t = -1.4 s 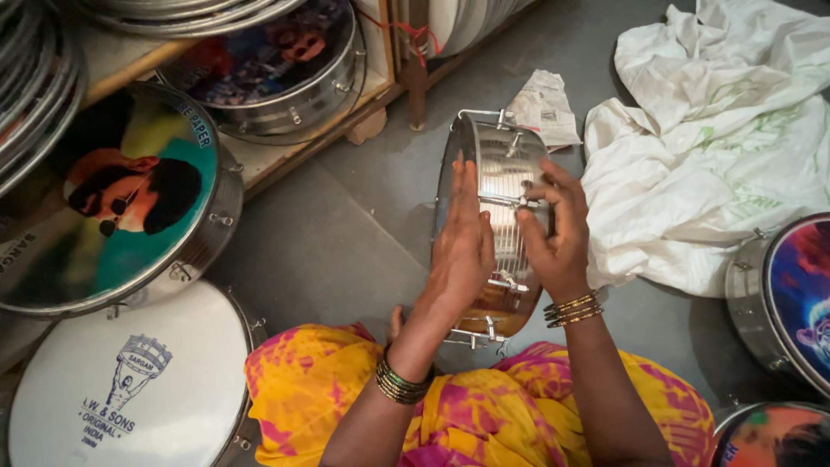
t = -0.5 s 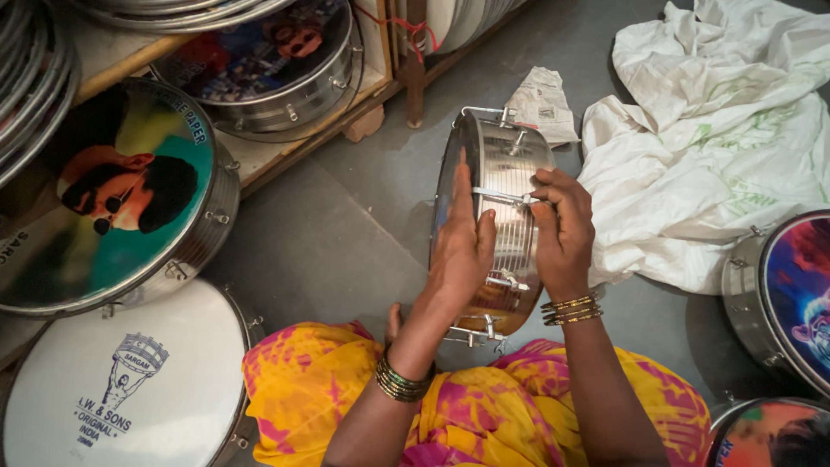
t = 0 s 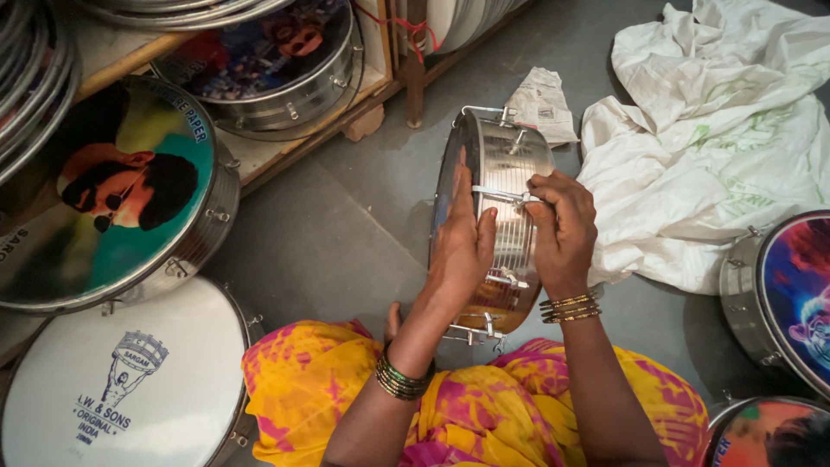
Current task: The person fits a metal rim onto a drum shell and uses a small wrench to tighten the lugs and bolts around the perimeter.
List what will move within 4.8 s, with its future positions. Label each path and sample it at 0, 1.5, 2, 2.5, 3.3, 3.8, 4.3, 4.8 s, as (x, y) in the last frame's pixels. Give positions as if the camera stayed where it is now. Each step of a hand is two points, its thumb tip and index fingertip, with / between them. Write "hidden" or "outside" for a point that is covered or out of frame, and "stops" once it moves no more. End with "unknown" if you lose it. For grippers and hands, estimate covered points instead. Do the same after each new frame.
steel drum with printed head: (493, 230) (489, 218) (491, 219) (479, 221) (477, 246) (473, 253) stops
metal hook bolt: hidden hidden hidden hidden (566, 205) (516, 176) (500, 189) (497, 183)
left hand: (490, 212)/(459, 161) (469, 195)/(447, 157) (476, 147)/(460, 138) (454, 151)/(441, 130) (446, 211)/(427, 172) (451, 220)/(429, 185) (460, 225)/(436, 186) (468, 225)/(443, 187)
right hand: (532, 202)/(535, 195) (515, 188)/(518, 185) (572, 183)/(562, 180) (516, 273)/(526, 254) (586, 196)/(586, 188) (528, 149)/(523, 135) (502, 158)/(499, 135) (494, 164)/(497, 147)

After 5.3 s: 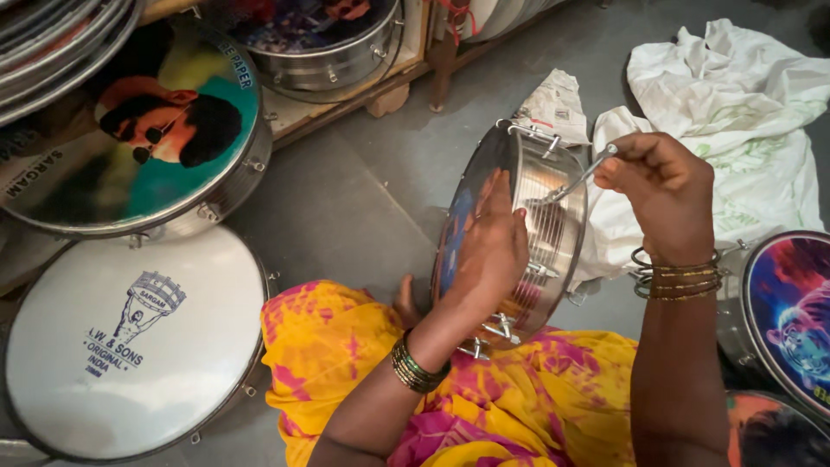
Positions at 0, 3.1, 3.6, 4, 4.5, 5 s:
steel drum with printed head: (511, 236) hidden (513, 212) (496, 220) (497, 228) (491, 229)
right hand: (607, 159)/(611, 144) (454, 348)/(452, 338) (607, 282)/(601, 271) (541, 292)/(540, 294) (456, 365)/(464, 361) (513, 295)/(520, 293)

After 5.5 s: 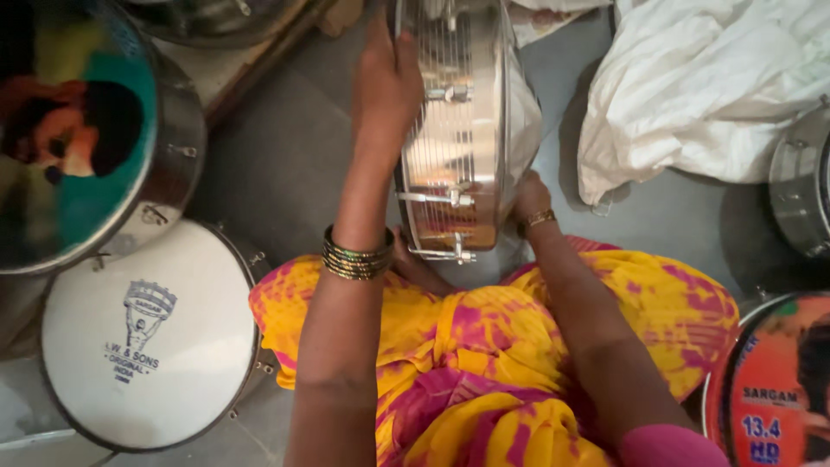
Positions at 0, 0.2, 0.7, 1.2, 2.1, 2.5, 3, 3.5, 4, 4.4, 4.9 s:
steel drum with printed head: (462, 127) (456, 121) (447, 158) (444, 177) (426, 181) (426, 180) (439, 177) (440, 177) (454, 180) (437, 178) (431, 173)
metal hook bolt: hidden hidden (587, 106) (523, 103) (452, 107) (465, 101) (521, 96) (565, 113) (566, 109) (504, 110) (475, 106)
left hand: (404, 34)/(390, 5) (398, 47)/(382, 9) (391, 127)/(361, 83) (411, 172)/(375, 121) (424, 177)/(388, 127) (437, 180)/(401, 128) (462, 180)/(432, 126) (454, 177)/(418, 123) (441, 170)/(400, 120) stops
right hand: (509, 179)/(518, 175) (506, 186)/(515, 178) (611, 101)/(622, 85) (546, 93)/(558, 77) (435, 111)/(445, 76) (439, 102)/(459, 66) (495, 95)/(543, 60) (576, 88)/(585, 67) (600, 92)/(603, 75) (520, 84)/(529, 60) (467, 90)/(478, 55)

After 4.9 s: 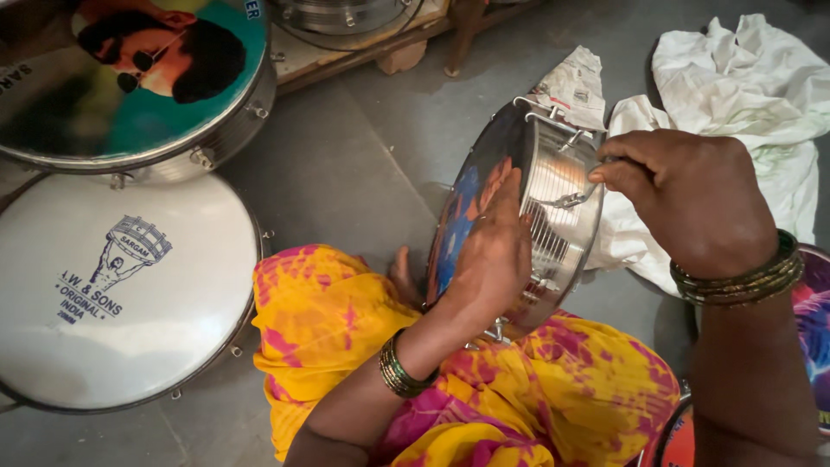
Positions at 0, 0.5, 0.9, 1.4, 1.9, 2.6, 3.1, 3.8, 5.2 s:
steel drum with printed head: (516, 221) (522, 224) (528, 224) (530, 225) (527, 224) (531, 228) (537, 233) (541, 242) (532, 228)
metal hook bolt: (590, 185) (604, 194) (610, 196) (605, 190) (629, 197) (644, 204) (631, 211) (618, 222) (631, 216)
left hand: (520, 222)/(508, 173) (525, 225)/(516, 174) (531, 226)/(521, 176) (543, 232)/(533, 184) (547, 230)/(536, 182) (559, 239)/(550, 193) (570, 258)/(565, 203) (562, 252)/(560, 204) (549, 230)/(546, 181)
right hand: (594, 173)/(605, 154) (637, 173)/(632, 161) (642, 177)/(637, 165) (611, 185)/(603, 164) (664, 186)/(659, 169) (680, 187)/(667, 174) (650, 189)/(634, 184) (636, 208)/(621, 199) (643, 223)/(635, 206)

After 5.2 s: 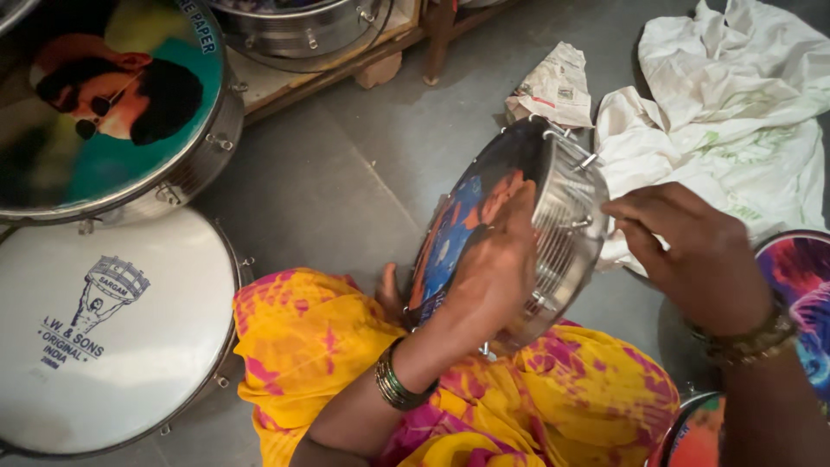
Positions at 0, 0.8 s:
metal hook bolt: (607, 218) (537, 174)
left hand: (527, 237)/(518, 186) (514, 200)/(494, 147)
right hand: (620, 224)/(610, 207) (564, 183)/(575, 173)

